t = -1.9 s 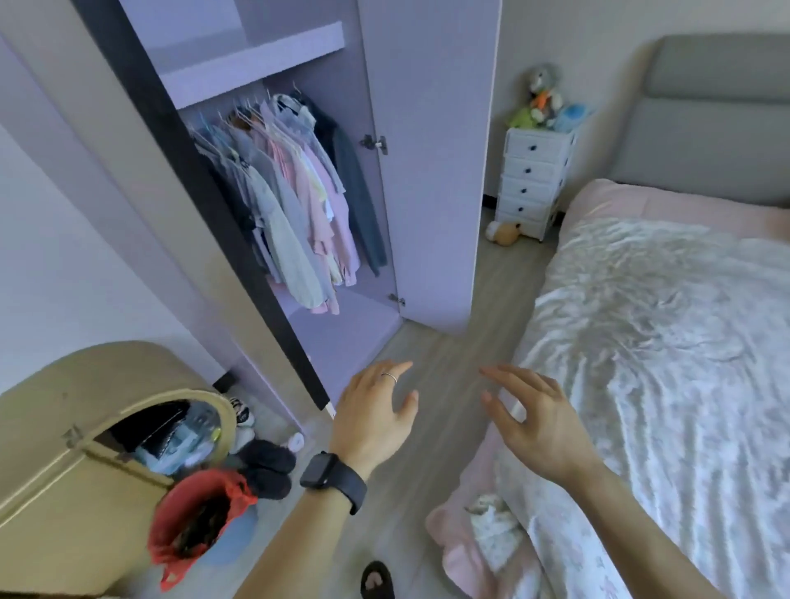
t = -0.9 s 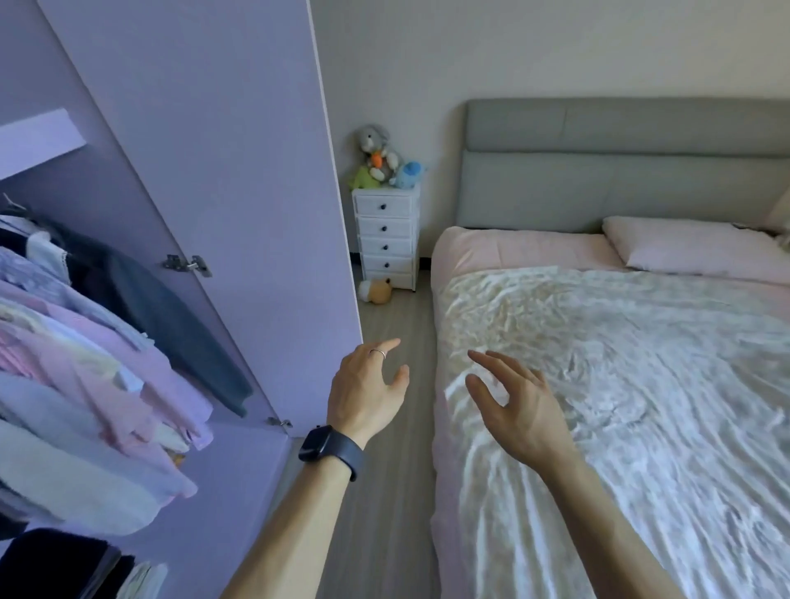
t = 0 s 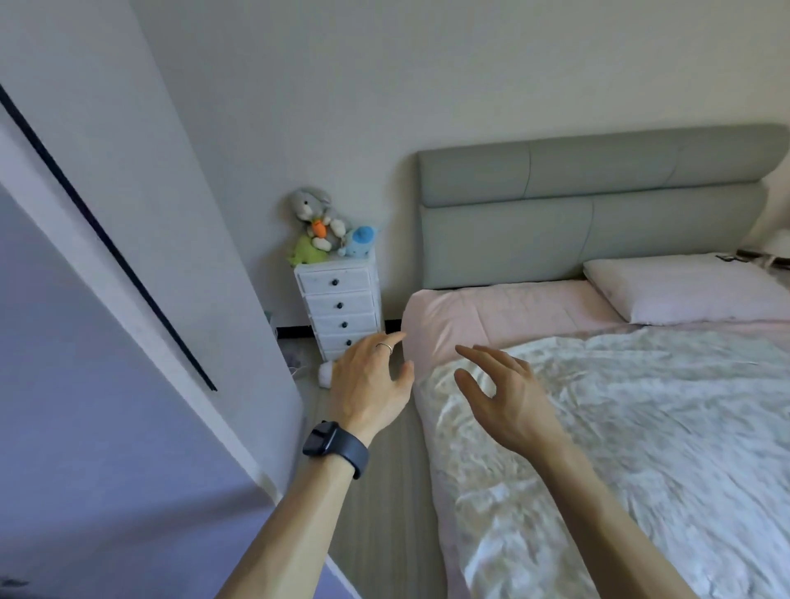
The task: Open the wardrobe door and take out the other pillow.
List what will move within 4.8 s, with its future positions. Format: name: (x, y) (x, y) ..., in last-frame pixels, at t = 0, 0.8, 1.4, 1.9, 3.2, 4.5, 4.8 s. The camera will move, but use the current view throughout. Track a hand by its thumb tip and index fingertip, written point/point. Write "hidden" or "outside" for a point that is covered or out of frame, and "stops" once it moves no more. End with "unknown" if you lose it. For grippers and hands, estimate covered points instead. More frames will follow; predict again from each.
wardrobe door with long black handle: (86, 253) (86, 253) (86, 253) outside (11, 74) outside outside
left hand: (407, 358)/(401, 331) (211, 280)/(187, 267) (19, 126)/outside outside (134, 129)/(133, 141) (177, 244)/(140, 224) (200, 282)/(173, 245)
right hand: (459, 372)/(456, 349) (267, 257)/(255, 254) (87, 130)/(64, 108) (4, 63)/outside (64, 114)/(21, 73) (266, 361)/(155, 305) (263, 370)/(157, 308)

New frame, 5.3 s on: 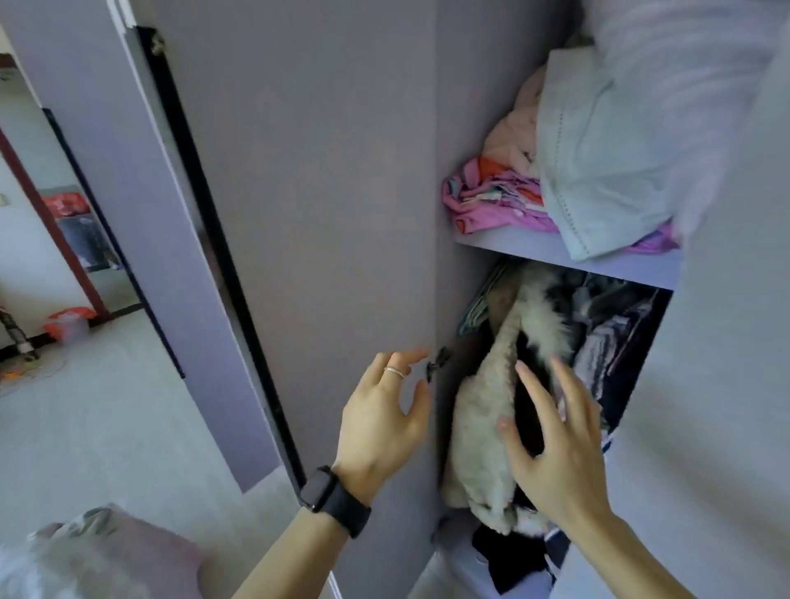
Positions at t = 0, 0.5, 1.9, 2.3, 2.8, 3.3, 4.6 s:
plain wardrobe door: (710, 408) outside outside outside hidden hidden hidden
left hand: (422, 383)/(427, 351) (667, 345)/(661, 306) (757, 513)/(777, 539) outside unknown
right hand: (504, 417)/(519, 367) outside outside outside unknown

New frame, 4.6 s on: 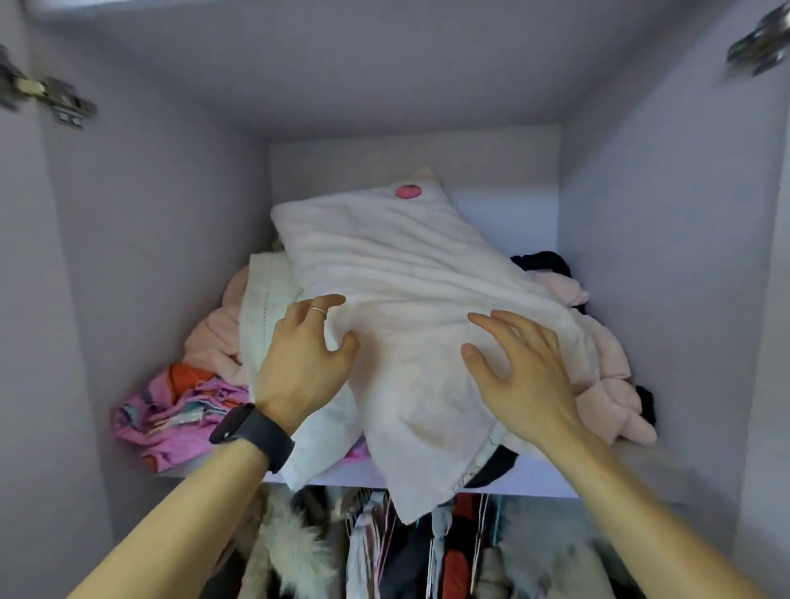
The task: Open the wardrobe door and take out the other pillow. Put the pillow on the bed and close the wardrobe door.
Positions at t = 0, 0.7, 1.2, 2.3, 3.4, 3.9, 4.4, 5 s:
pink pillow with strawberry patch: (420, 321) (426, 304) (434, 317) outside hidden hidden hidden hidden
left hand: (351, 333)/(342, 297) (386, 274)/(341, 258) (383, 232)/(328, 214) unknown
right hand: (469, 350)/(470, 317) (434, 248)/(454, 230) (450, 205)/(464, 179) outside unknown

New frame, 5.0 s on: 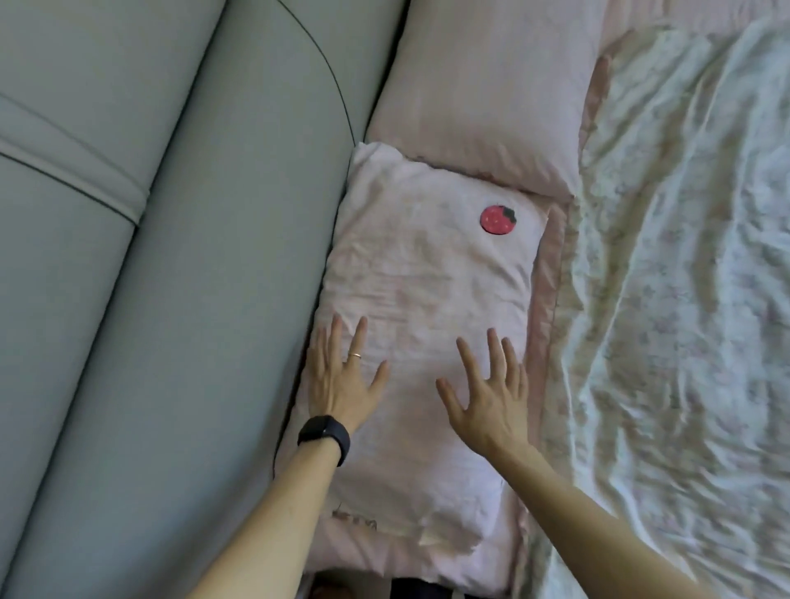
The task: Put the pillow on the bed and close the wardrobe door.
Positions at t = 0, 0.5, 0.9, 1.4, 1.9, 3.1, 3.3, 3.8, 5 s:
left hand: (387, 363)/(363, 320) (393, 401)/(365, 363) (387, 439)/(362, 396) (637, 490)/(619, 446) unknown
right hand: (441, 380)/(463, 340) (427, 416)/(456, 368) (456, 457)/(465, 397) outside/(751, 557) unknown

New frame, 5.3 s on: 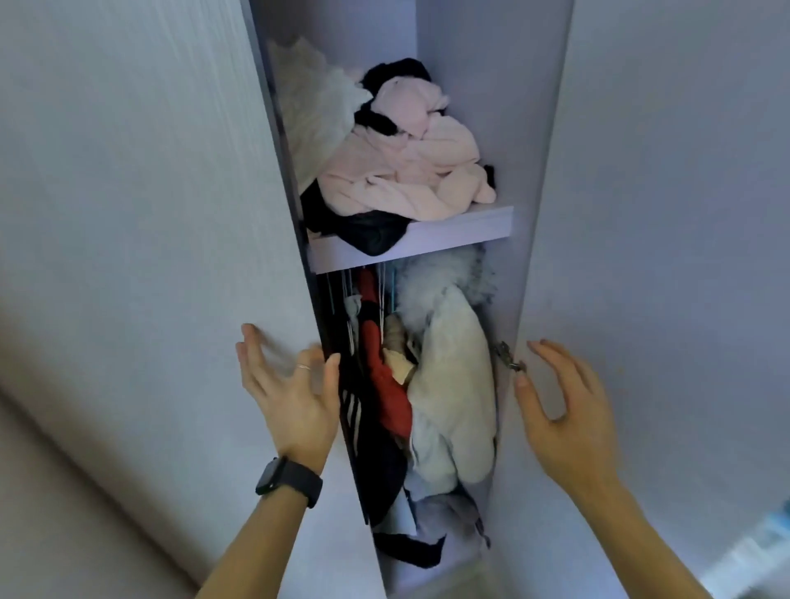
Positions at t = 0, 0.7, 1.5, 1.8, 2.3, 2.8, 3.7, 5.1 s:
wardrobe door with long black handle: (160, 259) (207, 325) (130, 296) (128, 287) (144, 275) (167, 242) (103, 435) (103, 435)
plain wardrobe door: (660, 284) (705, 325) (448, 267) (431, 222) (419, 213) (417, 203) hidden hidden
plain wardrobe door: (68, 519) (68, 519) (68, 519) (68, 519) (68, 519) (68, 519) (68, 519) outside
left hand: (335, 359)/(326, 358) (328, 350)/(323, 354) (319, 357)/(320, 356) (319, 356)/(324, 352) (339, 343)/(324, 344) (335, 334)/(324, 329) unknown
right hand: (523, 377)/(530, 345) (736, 430)/outside (385, 415)/(428, 354) (347, 393)/(383, 333) (341, 377)/(361, 323) (342, 370)/(354, 316) outside outside

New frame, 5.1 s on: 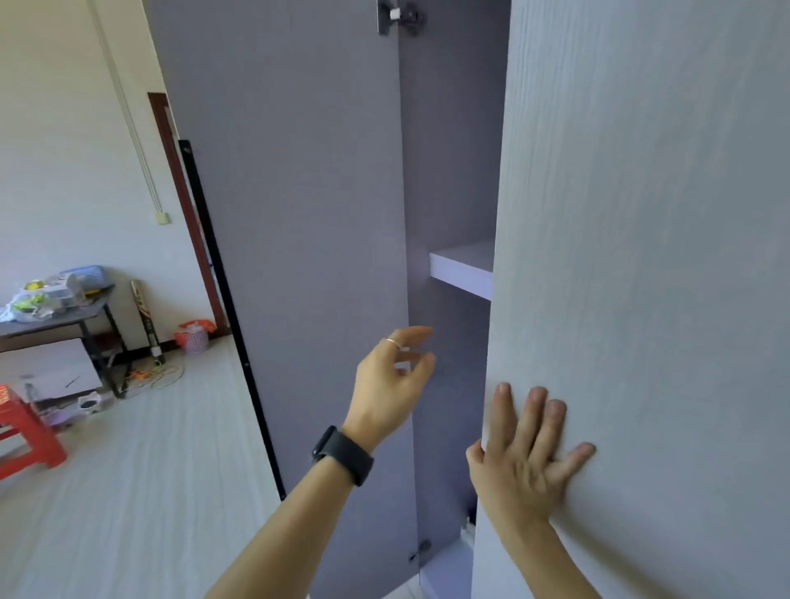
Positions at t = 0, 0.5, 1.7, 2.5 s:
plain wardrobe door: (642, 284) (631, 396) (697, 392) outside
wardrobe door with long black handle: (309, 284) (289, 285) (423, 292) (469, 249)
left hand: (426, 357)/(431, 332) (268, 367)/(234, 366) (417, 418)/(407, 417) (533, 386)/(528, 383)
right hand: (503, 435)/(513, 384) (533, 403)/(555, 360) (534, 419)/(566, 369) (576, 460)/(580, 388)

